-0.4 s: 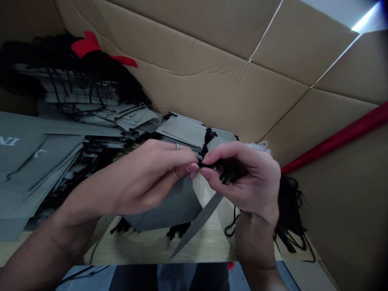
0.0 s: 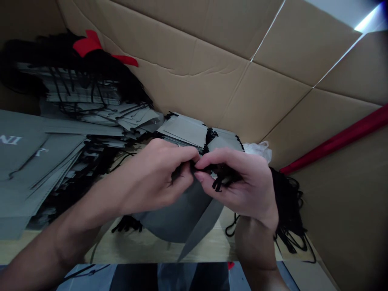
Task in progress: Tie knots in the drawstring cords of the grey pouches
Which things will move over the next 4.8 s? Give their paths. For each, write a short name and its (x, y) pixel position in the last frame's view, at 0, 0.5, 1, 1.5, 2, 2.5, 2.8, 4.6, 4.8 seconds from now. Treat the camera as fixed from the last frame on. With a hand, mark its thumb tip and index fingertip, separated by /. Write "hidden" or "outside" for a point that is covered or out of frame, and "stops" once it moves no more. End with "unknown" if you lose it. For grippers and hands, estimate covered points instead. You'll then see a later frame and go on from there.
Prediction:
grey INTEX drawstring pouch: (170, 214) (158, 228) (155, 234) (165, 238) (172, 232) (164, 216) (170, 219) (150, 234) (150, 230)
grey INTEX drawstring pouch: (203, 225) (211, 236) (213, 229) (211, 235) (219, 241) (215, 222) (220, 229) (203, 226) (203, 215)
left hand: (188, 167)/(188, 180) (189, 174)/(175, 197) (190, 167)/(182, 190) (191, 167)/(175, 195) (186, 168)/(169, 196) (184, 158)/(183, 177) (179, 162)/(178, 189) (199, 155)/(189, 171) (195, 153)/(186, 171)
right hand: (196, 173)/(198, 174) (195, 189)/(206, 183) (193, 191)/(201, 177) (192, 191)/(206, 180) (192, 192)/(204, 170) (202, 167)/(205, 173) (205, 169)/(205, 181) (222, 166)/(239, 165) (221, 164)/(245, 169)

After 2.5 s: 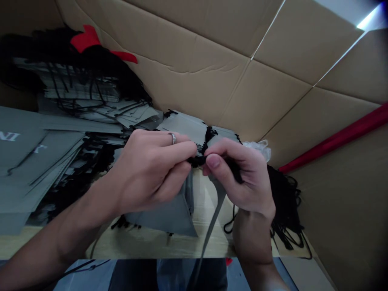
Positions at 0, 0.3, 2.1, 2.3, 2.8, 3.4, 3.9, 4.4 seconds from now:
grey INTEX drawstring pouch: (162, 212) (169, 215) (149, 229) (149, 225) (145, 228) (144, 228) (146, 226) (153, 226)
grey INTEX drawstring pouch: (213, 218) (218, 225) (202, 222) (202, 211) (198, 207) (197, 203) (202, 207) (201, 217)
left hand: (184, 155)/(182, 174) (178, 158)/(177, 186) (198, 152)/(188, 168) (194, 150)/(185, 168) (196, 154)/(194, 171) (197, 154)/(186, 170) (197, 155)/(191, 169) (198, 164)/(187, 182)
right hand: (201, 164)/(204, 170) (204, 166)/(204, 178) (221, 163)/(238, 162) (220, 161)/(243, 166) (217, 156)/(243, 164) (218, 156)/(246, 167) (213, 166)/(230, 145) (194, 177)/(203, 170)

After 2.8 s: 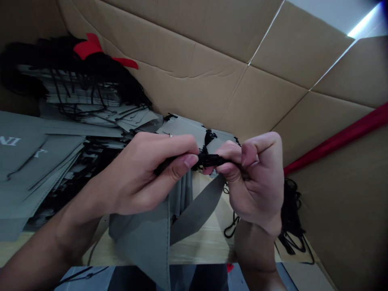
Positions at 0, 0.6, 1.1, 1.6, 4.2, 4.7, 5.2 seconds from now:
grey INTEX drawstring pouch: (144, 233) (143, 234) (146, 231) (152, 232) (151, 201) (169, 199) (166, 199)
grey INTEX drawstring pouch: (197, 212) (196, 207) (201, 211) (200, 221) (203, 199) (212, 215) (209, 216)
left hand: (195, 159)/(193, 176) (197, 159)/(185, 174) (196, 159)/(190, 173) (198, 168)/(187, 186) unknown
right hand: (216, 160)/(241, 168) (217, 161)/(244, 171) (212, 171)/(229, 150) (194, 181)/(203, 174) (198, 168)/(198, 170) (191, 170)/(206, 164) (199, 163)/(204, 157)

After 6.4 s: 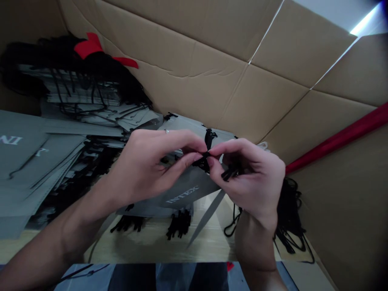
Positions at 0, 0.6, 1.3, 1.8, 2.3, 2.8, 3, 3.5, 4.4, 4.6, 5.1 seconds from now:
grey INTEX drawstring pouch: (173, 194) (165, 202) (157, 220) (173, 202) (171, 201) (161, 204) (168, 202) (170, 191) (168, 207) (174, 201) (153, 199)
grey INTEX drawstring pouch: (207, 215) (203, 219) (225, 231) (204, 216) (201, 211) (214, 229) (209, 204) (221, 226) (218, 230) (217, 234) (205, 219)
left hand: (200, 153)/(204, 155) (196, 167)/(193, 172) (195, 169)/(192, 172) (196, 166)/(198, 175) (195, 160)/(200, 165) (194, 172)/(197, 177) (211, 174)/(209, 160) (194, 162)/(202, 172) (190, 168)/(190, 176) (187, 168)/(190, 176) (192, 166)/(189, 174)
right hand: (211, 159)/(210, 157) (207, 167)/(203, 164) (202, 170)/(205, 167) (207, 167)/(206, 167) (208, 163)/(206, 162) (213, 172)/(214, 174) (219, 161)/(221, 159) (201, 174)/(204, 170) (197, 172)/(203, 168) (196, 174)/(197, 174) (196, 169)/(198, 170)

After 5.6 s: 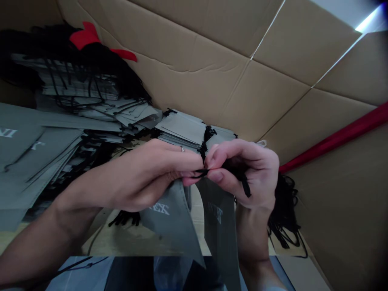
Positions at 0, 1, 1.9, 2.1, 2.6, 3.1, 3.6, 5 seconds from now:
grey INTEX drawstring pouch: (170, 217) (151, 199) (134, 170) (135, 170) (132, 171) (130, 171) (124, 167) (123, 165)
grey INTEX drawstring pouch: (219, 226) (200, 204) (195, 181) (195, 183) (195, 182) (191, 191) (193, 172) (194, 182)
left hand: (179, 169)/(177, 189) (196, 153)/(190, 165) (191, 147)/(195, 144) (195, 150)/(197, 144) (191, 150)/(200, 146) (192, 149)/(196, 145) (190, 147)/(187, 153) (188, 152)/(196, 148)
right hand: (199, 181)/(210, 171) (230, 154)/(226, 154) (215, 155)/(233, 169) (215, 155)/(231, 169) (218, 154)/(227, 166) (216, 155)/(237, 172) (225, 152)/(233, 166) (223, 152)/(222, 153)

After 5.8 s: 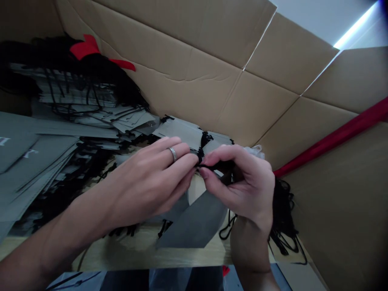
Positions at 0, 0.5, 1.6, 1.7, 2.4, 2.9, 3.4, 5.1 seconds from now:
grey INTEX drawstring pouch: (155, 202) (169, 213) (160, 250) (161, 260) (155, 221) (145, 187) (158, 197) (150, 204)
grey INTEX drawstring pouch: (197, 222) (214, 240) (231, 252) (236, 257) (221, 225) (195, 191) (202, 225) (189, 203)
left hand: (193, 169)/(193, 174) (186, 170)/(188, 182) (183, 191)/(168, 218) (180, 198)/(164, 223) (197, 164)/(196, 173) (190, 156)/(190, 161) (195, 162)/(197, 160) (193, 162)/(189, 162)
right hand: (199, 170)/(205, 169) (195, 173)/(196, 176) (196, 223)/(210, 200) (206, 238)/(214, 206) (211, 181)/(216, 155) (220, 169)/(226, 160) (200, 163)/(202, 163) (210, 164)/(212, 160)

